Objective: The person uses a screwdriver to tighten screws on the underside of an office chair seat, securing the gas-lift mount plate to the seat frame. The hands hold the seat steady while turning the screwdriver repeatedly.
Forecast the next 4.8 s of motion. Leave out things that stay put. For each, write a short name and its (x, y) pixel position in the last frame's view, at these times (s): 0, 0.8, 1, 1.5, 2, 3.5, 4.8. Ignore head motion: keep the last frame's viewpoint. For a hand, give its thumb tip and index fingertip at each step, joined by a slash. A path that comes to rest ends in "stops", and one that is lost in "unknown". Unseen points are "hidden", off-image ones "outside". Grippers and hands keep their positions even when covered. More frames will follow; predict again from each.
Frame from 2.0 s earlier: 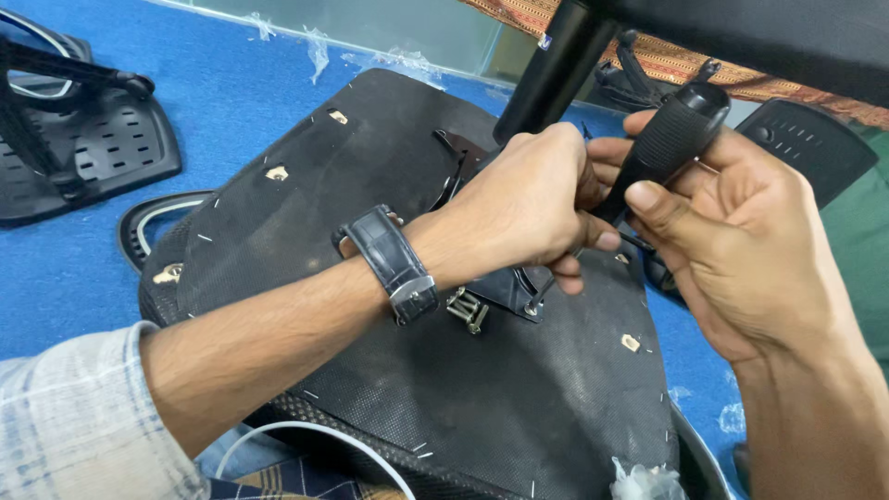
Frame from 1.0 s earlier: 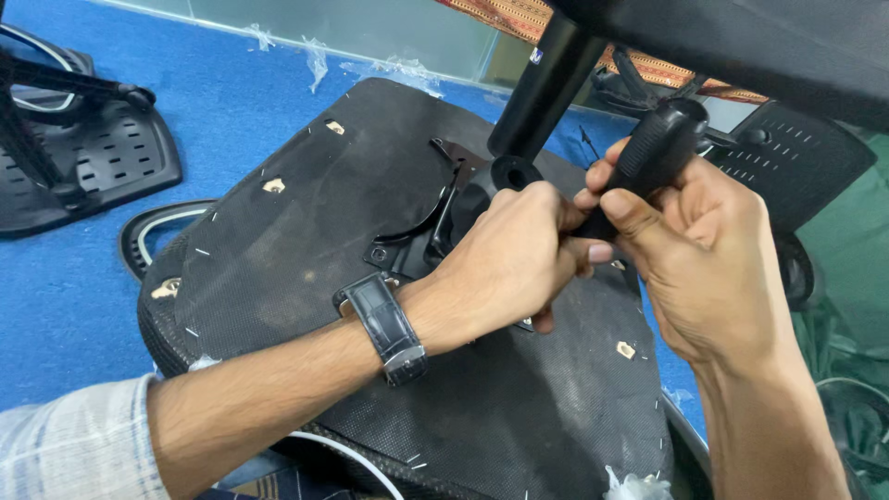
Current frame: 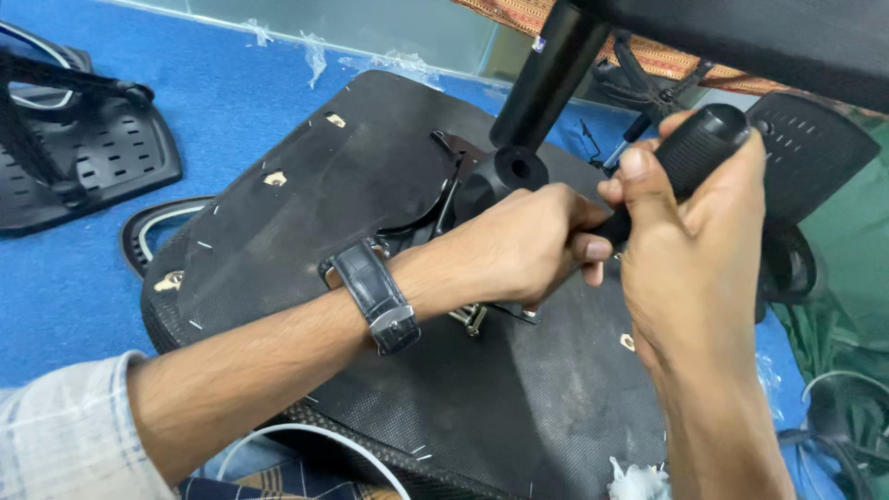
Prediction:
black-handled screwdriver: (636, 208) (628, 213) (641, 210) (648, 209) (634, 216) (615, 210) (608, 204)
left hand: (599, 241)/(591, 255) (613, 236)/(586, 259) (618, 242)/(597, 260) (639, 256)/(618, 223) (551, 319)/(537, 307) (549, 311)/(528, 310) (538, 299)/(523, 309)
right hand: (633, 160)/(669, 138) (628, 184)/(650, 169) (644, 189)/(665, 140) (681, 189)/(701, 134) (741, 130)/(674, 146) (648, 116)/(640, 148) (621, 141)/(631, 184)

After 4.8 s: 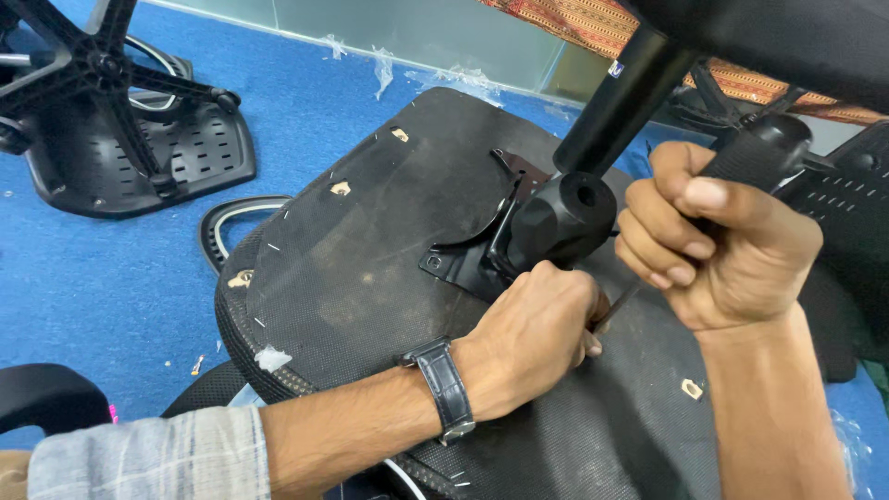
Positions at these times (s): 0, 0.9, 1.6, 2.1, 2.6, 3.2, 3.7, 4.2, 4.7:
black-handled screwdriver: (681, 239) (701, 242) (688, 231) (698, 230) (707, 229) (685, 225) (697, 230) (686, 229) (685, 222)
left hand: (591, 332)/(574, 341) (591, 336)/(583, 327) (605, 337)/(592, 326) (606, 320)/(592, 306) (601, 316)/(591, 301) (560, 314)/(585, 310) (563, 316)/(571, 313) (572, 325)/(569, 329) (570, 330)/(580, 319)
right hand: (701, 171)/(710, 217) (707, 157)/(711, 197) (800, 148)/(685, 216) (728, 144)/(746, 201) (740, 147)/(738, 188) (699, 141)/(713, 181) (722, 148)/(743, 189) (748, 133)/(694, 183) (708, 139)/(727, 189)

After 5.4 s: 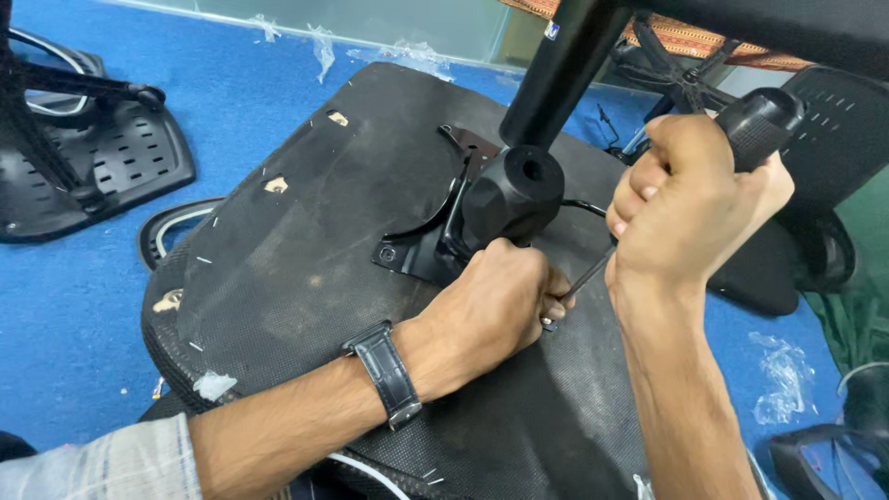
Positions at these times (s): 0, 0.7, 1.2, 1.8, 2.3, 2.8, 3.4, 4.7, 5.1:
black-handled screwdriver: (657, 204) (648, 204) (651, 204) (664, 206) (674, 222) (721, 275) (723, 302) (707, 309) (698, 302)
silver screw: (547, 324) (552, 325) (549, 326) (548, 323) (545, 327) (565, 353) stops
silver screw: hidden hidden hidden hidden hidden hidden (506, 363) (407, 270) (409, 266)
left hand: (537, 307)/(560, 302) (548, 312)/(564, 306) (541, 312)/(541, 317) (549, 311)/(546, 314) (540, 321)/(560, 307) (506, 304)/(551, 283) (485, 356)/(512, 358) (406, 257)/(403, 264) (403, 253)/(397, 254)
right hand: (674, 125)/(683, 162) (654, 116)/(687, 183) (655, 145)/(663, 184) (655, 152)/(650, 187) (679, 162)/(684, 191) (738, 199)/(762, 254) (764, 225)/(783, 274) (745, 251)/(754, 302) (746, 244)/(751, 295)

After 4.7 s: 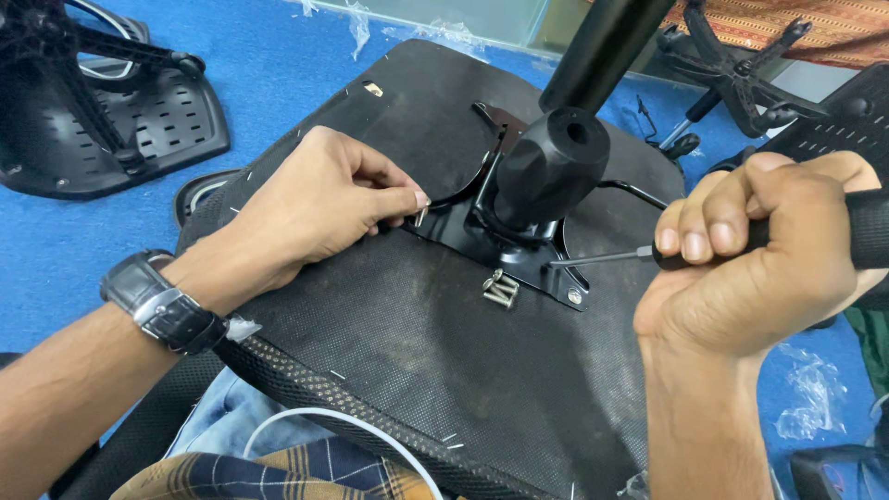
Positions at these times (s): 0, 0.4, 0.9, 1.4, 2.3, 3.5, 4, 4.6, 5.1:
black-handled screwdriver: (722, 243) (715, 239) (711, 238) (694, 221) (604, 138) (534, 81) (525, 75) (510, 64) (507, 68)
left hand: (420, 198)/(418, 209) (417, 197)/(412, 201) (411, 197)/(403, 198) (410, 193)/(418, 184) (410, 190)/(426, 179) (418, 214)/(425, 182) (421, 210)/(426, 182) (425, 209)/(426, 187) (428, 215)/(420, 196)
right hand: (767, 180)/(774, 233) (770, 175)/(772, 229) (781, 174)/(770, 217) (766, 152)/(755, 202) (661, 51)/(643, 127) outside/(568, 31) outside/(554, 15) outside outside/(532, 1)

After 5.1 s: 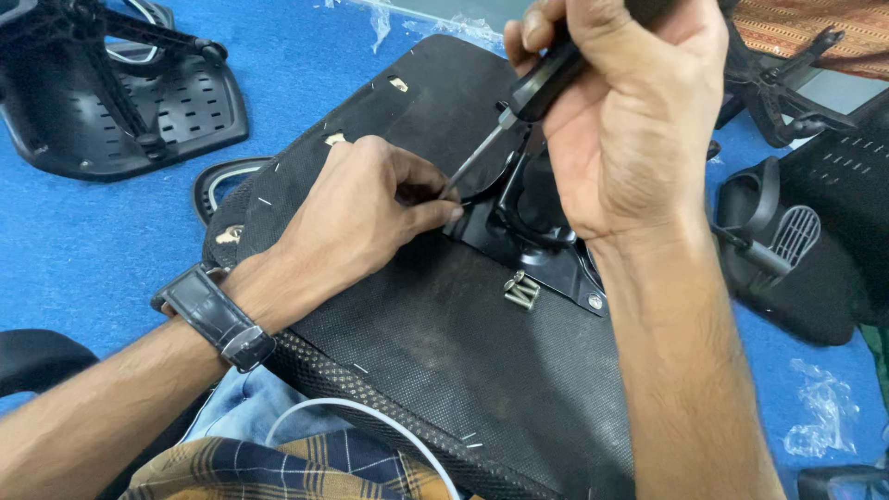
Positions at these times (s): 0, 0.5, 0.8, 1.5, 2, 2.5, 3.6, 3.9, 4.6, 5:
black-handled screwdriver: (549, 81) (558, 88) (550, 93) (560, 84) (548, 64) (554, 75) (558, 100) (559, 82) (554, 69) (540, 73)
left hand: (450, 217)/(441, 197) (439, 213)/(443, 190) (447, 215)/(442, 191) (430, 214)/(439, 181) (432, 228)/(426, 205) (419, 218)/(431, 198) (425, 212)/(440, 190) (438, 219)/(438, 192) (432, 225)/(433, 198) (433, 228)/(433, 201)
right hand: outside/(579, 16) outside/(596, 23) outside/(585, 33) outside outside outside outside outside outside outside

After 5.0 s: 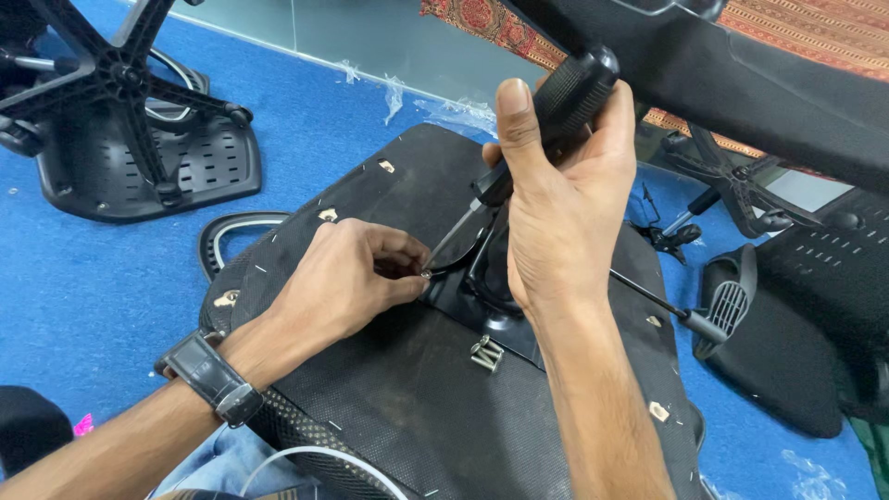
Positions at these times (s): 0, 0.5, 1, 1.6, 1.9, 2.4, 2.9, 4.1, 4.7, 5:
black-handled screwdriver: (504, 175) (504, 175) (499, 175) (487, 163) (490, 170) (484, 164) (485, 167) (498, 174) (487, 163) (480, 162)
right hand: (514, 89)/(540, 102) (505, 86)/(549, 95) (492, 89)/(542, 96) (459, 118)/(493, 80) (464, 139)/(514, 99) (456, 149)/(502, 108) (452, 140)/(515, 76) (470, 147)/(517, 105) (466, 123)/(505, 93) (449, 132)/(487, 106)

